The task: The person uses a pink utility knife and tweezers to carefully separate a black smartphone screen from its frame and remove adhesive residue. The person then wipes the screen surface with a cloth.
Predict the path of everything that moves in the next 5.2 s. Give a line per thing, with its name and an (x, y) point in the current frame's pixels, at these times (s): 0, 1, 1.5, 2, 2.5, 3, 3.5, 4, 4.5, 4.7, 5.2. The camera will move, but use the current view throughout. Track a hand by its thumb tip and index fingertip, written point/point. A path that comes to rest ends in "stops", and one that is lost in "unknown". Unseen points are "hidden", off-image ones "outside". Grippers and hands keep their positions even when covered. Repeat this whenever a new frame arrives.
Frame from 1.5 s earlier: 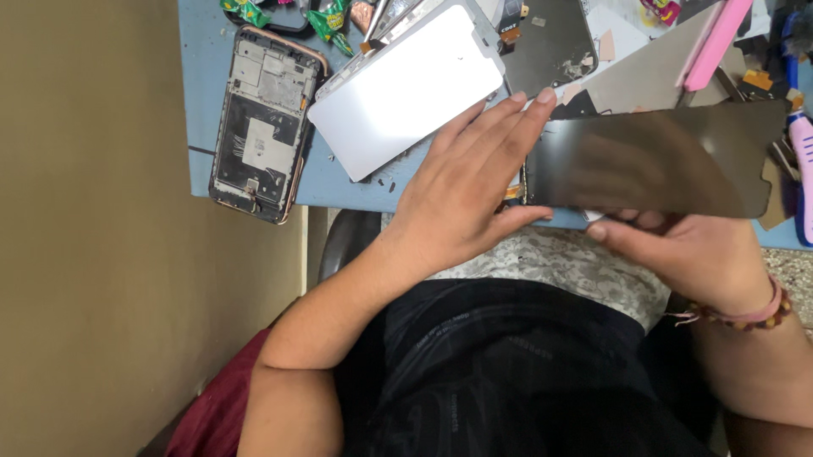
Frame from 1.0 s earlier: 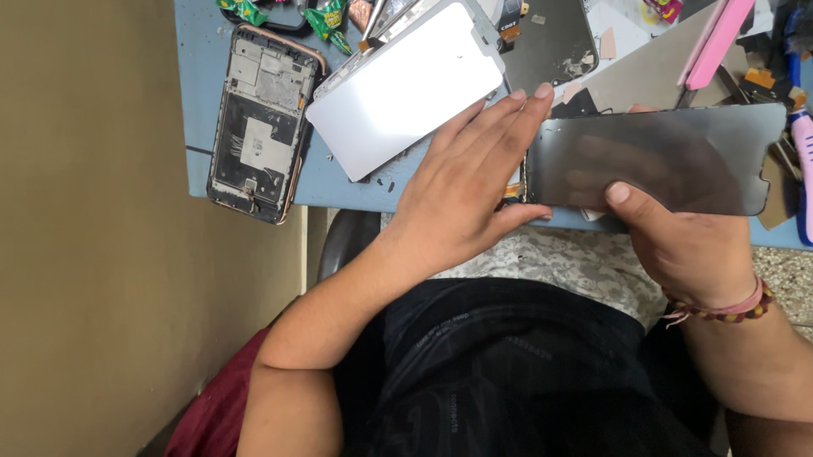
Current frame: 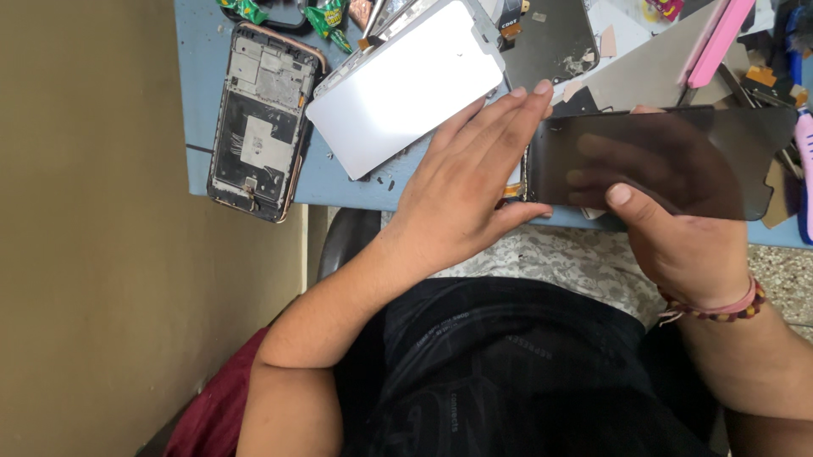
dark translucent polarizer film: (658, 161) (663, 166) (657, 158) (650, 158) (646, 160) (640, 163) (639, 165) (642, 165) (657, 165) (659, 164) (572, 180)
right hand: (616, 193)/(637, 117) (614, 194)/(637, 117) (697, 173)/(733, 102) (750, 159)/(775, 120) (738, 167)/(764, 132) (722, 167)/(748, 139) (721, 170)/(747, 139) (721, 162)/(753, 127) (811, 213)/(711, 141) (700, 247)/(661, 148) (541, 284)/(555, 197)

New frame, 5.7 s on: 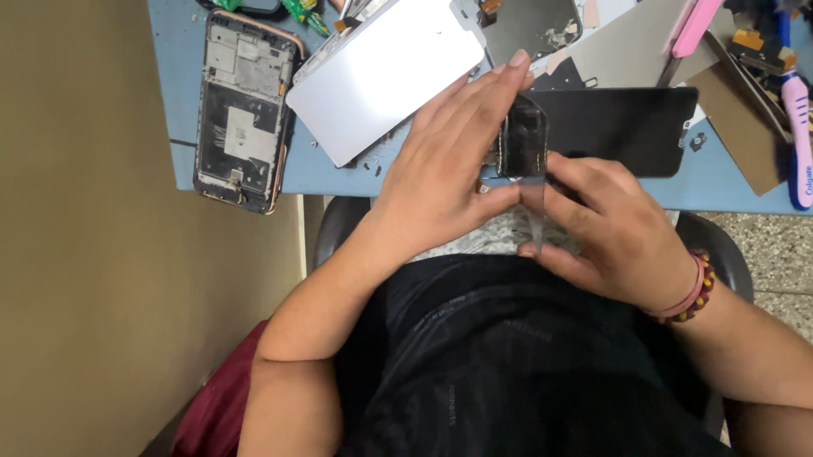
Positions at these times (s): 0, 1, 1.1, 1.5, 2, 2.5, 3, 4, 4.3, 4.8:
dark translucent polarizer film: (526, 159) (574, 164) (576, 164) (576, 170) (570, 168) (568, 164) (569, 163) (567, 163) (566, 162) (557, 160)
black smartphone screen with orange flex cable: (600, 129) (607, 104) (606, 101) (609, 105) (606, 110) (605, 105) stops
left hand: (520, 198)/(519, 63) (520, 191)/(529, 83) (519, 189)/(530, 83) (523, 192)/(533, 83) (521, 192)/(528, 86) stops
right hand: (528, 253)/(528, 188) (628, 187)/(654, 137) (621, 188)/(646, 129) (634, 197)/(623, 150) (632, 195)/(669, 197) (706, 190)/(730, 193) (674, 185)/(692, 173) (540, 251)/(556, 160) (564, 245)/(587, 172) (675, 185)/(705, 145)

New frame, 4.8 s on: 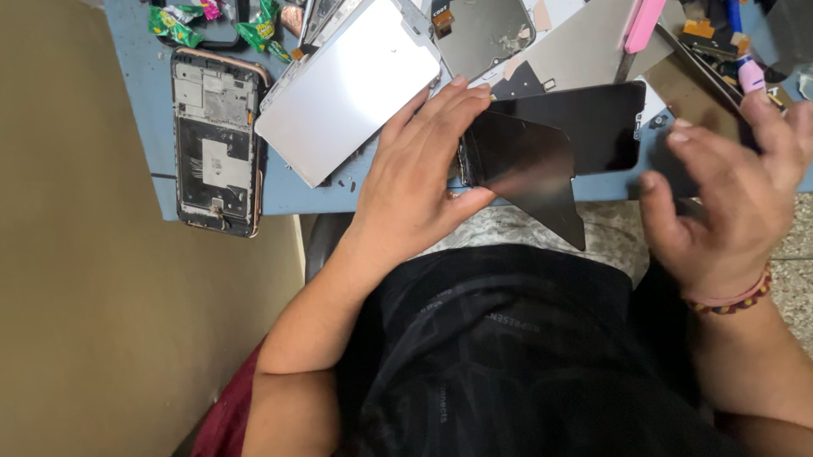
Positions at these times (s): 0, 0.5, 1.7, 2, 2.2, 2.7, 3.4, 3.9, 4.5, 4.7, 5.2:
dark translucent polarizer film: (525, 168) (529, 169) (537, 173) (539, 172) stops
black smartphone screen with orange flex cable: (559, 112) (562, 115) (567, 115) (568, 114) (570, 115) stops
right hand: (651, 178)/(677, 136) (691, 138)/(719, 98) (633, 136)/(659, 84) (632, 135)/(655, 85) (630, 133)/(658, 83) (633, 131)/(660, 84) (637, 124)/(664, 84) (635, 117)/(662, 83) (649, 85)/(670, 92) (649, 86)/(674, 95) (699, 109)/(716, 108)

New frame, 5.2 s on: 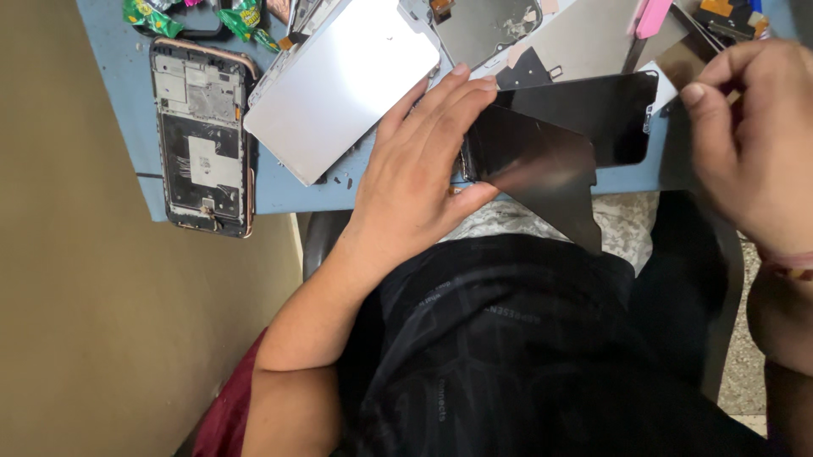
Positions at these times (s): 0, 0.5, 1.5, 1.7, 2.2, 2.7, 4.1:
dark translucent polarizer film: (540, 164) (536, 163) (535, 165) (534, 164) (537, 164) (536, 166) (574, 128)
pink utility knife: (652, 14) (652, 14) (648, 4) (648, 2) (646, 2) (624, 11) (729, 55)
left hand: (492, 194)/(486, 90) (490, 192)/(484, 88) (492, 192)/(483, 88) (491, 194)/(482, 91) (494, 192)/(482, 89) (494, 194)/(486, 93) (508, 211)/(487, 85)
right hand: (698, 93)/(716, 92) (664, 101)/(701, 96) (647, 19)/(653, 33) (643, 25)/(666, 33) (658, 10)/(661, 25) (660, 4)/(659, 22) (660, 111)/(697, 75)

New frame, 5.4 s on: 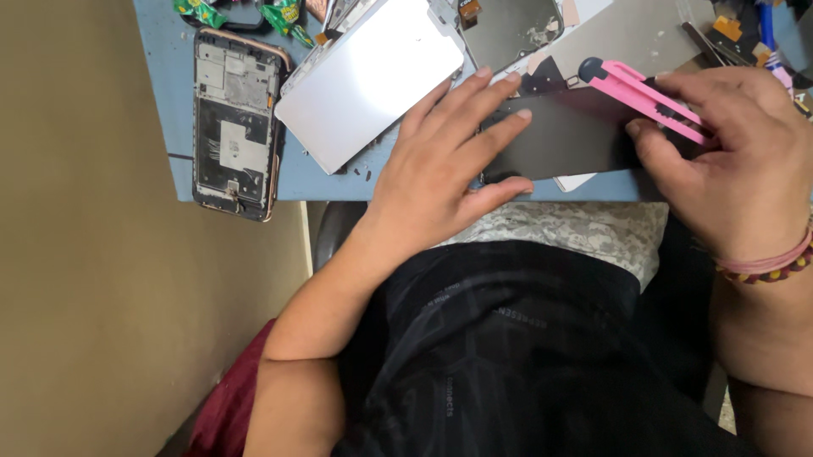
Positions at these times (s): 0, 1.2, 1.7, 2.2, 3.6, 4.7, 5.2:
dark translucent polarizer film: (578, 132) (545, 144) (530, 147) stops
black smartphone screen with orange flex cable: (578, 132) (560, 135) (564, 137) (559, 128) (554, 117) (546, 129) (555, 138)
pink utility knife: (650, 102) (640, 112) (697, 108) (664, 180) (635, 206) (562, 218) (563, 232)
thin adhesive strip: hidden (469, 159) (469, 159) (469, 159) (469, 159) (481, 183) (485, 192)
left hand: (526, 193)/(520, 118) (470, 190)/(463, 146) (470, 191)/(460, 160) (489, 201)/(459, 162) (476, 189)/(473, 150) (454, 186)/(469, 153) (449, 186)/(469, 150)
right hand: (645, 128)/(669, 91) (636, 139)/(661, 110) (669, 139)/(679, 129) (582, 169)/(592, 158) (524, 184)/(527, 171) (514, 183)/(515, 173) (523, 203)/(516, 196)

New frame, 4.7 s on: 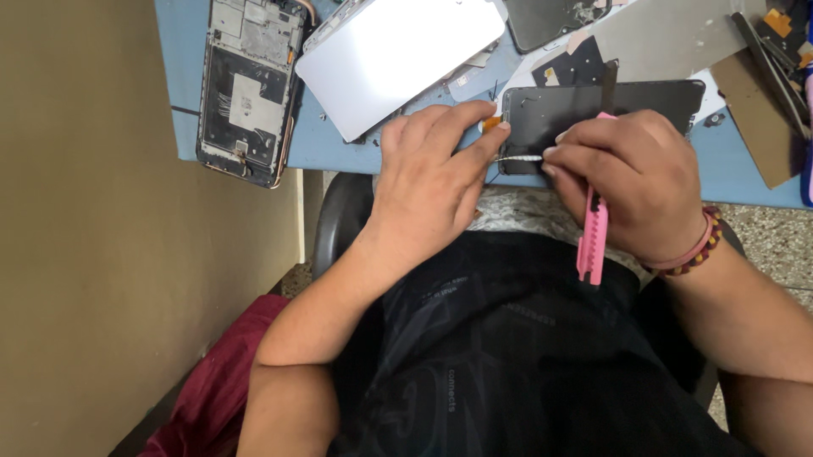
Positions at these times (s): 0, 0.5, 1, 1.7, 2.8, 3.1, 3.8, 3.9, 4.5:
black smartphone screen with orange flex cable: (591, 109) (599, 119) (596, 121) (598, 123) (602, 121) (601, 125) (597, 105) (597, 104) (539, 105)
pink utility knife: (597, 203) (592, 219) (595, 239) (751, 253) (749, 227) (688, 223) (620, 205) (619, 205) (587, 168)
thin adhesive strip: (521, 159) (520, 171) (535, 201) (644, 165) hidden hidden hidden hidden hidden
left hand: (484, 164)/(505, 129) (477, 163)/(505, 126) (477, 160)/(500, 122) (479, 155)/(502, 118) (513, 193)/(514, 119) (514, 199)/(522, 135) (516, 197)/(530, 156) (518, 195)/(527, 158) (520, 191)/(523, 163)
right hand: (548, 164)/(553, 154) (551, 187)/(548, 179) (556, 215)/(555, 213) (701, 201)/(712, 182) (742, 153)/(744, 146) (652, 154)/(662, 148) (558, 173)/(573, 158) (554, 171)/(568, 159) (557, 141)/(532, 122)

